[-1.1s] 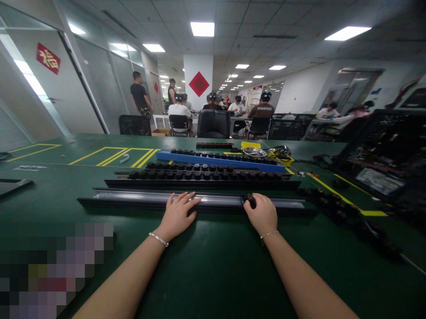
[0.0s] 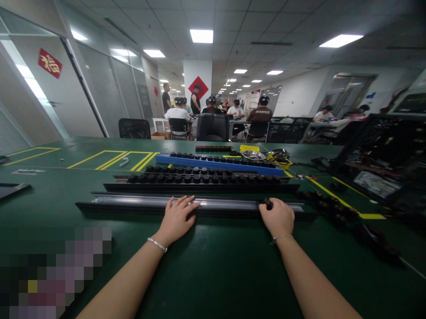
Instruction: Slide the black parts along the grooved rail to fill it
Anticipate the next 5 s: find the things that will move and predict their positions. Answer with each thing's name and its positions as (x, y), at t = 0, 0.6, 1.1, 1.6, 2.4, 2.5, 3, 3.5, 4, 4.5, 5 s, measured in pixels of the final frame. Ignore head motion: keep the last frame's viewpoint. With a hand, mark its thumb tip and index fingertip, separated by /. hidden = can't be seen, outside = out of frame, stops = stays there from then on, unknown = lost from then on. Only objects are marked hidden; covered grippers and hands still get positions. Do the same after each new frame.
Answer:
small black socket part: (269, 204) (278, 204) (284, 204) (291, 205) (300, 207) (301, 207) (306, 207) (309, 208) (311, 208) (314, 209) (317, 208)
right hand: (265, 205)/(266, 202) (275, 205)/(277, 203) (279, 204)/(281, 203) (286, 205)/(289, 203) (295, 206)/(297, 204) (296, 206)/(299, 204) (300, 206)/(302, 205) (303, 206)/(306, 205) (305, 206)/(307, 206) (308, 206)/(312, 205) (311, 206)/(315, 205)

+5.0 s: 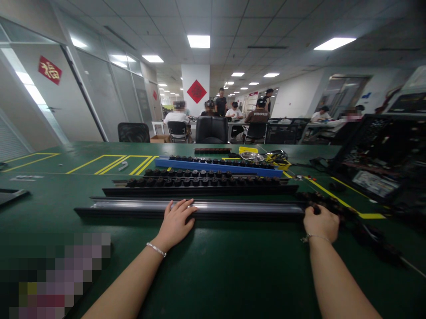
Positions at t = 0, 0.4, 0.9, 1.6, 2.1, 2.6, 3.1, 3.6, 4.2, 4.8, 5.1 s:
small black socket part: (316, 209) (318, 209) (322, 210) (339, 214) hidden hidden hidden hidden hidden hidden hidden
empty grooved metal rail: (197, 211) (197, 211) (197, 211) (197, 211) (197, 211) (197, 211) (196, 206) (196, 197) (196, 193) stops
long black rail holding socket parts: (200, 187) (200, 187) (200, 187) (200, 187) (200, 187) (200, 183) (200, 180) (199, 174) (192, 198) (189, 213) (189, 213)
right hand: (310, 207)/(315, 206) (314, 207)/(318, 206) (317, 207)/(322, 207) (331, 212)/(345, 212) (232, 185)/(232, 172) (215, 195)/(211, 178) (213, 189)/(211, 174) (217, 185)/(215, 168) (212, 210)/(211, 188) (204, 228)/(202, 205) (204, 223)/(202, 202)

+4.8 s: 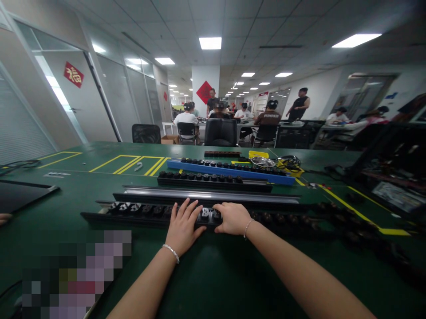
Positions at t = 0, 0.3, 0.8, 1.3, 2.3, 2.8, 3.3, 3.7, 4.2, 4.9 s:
small black socket part: hidden hidden hidden hidden (270, 219) (270, 220) (271, 219) (273, 220) (278, 220) (282, 222)
left hand: (202, 225)/(203, 207) (203, 225)/(204, 208) (211, 225)/(211, 207) (213, 228)/(215, 209) (214, 228)/(217, 211) (243, 230)/(243, 211) (245, 241)/(250, 222) (245, 240)/(250, 223) stops
right hand: (216, 232)/(214, 209) (216, 227)/(214, 207) (315, 222)/(318, 225) (295, 224)/(298, 223) (266, 221)/(270, 211) (266, 220)/(268, 214) (268, 220)/(269, 213) (270, 221)/(271, 214) (274, 221)/(275, 215) (277, 221)/(280, 216)

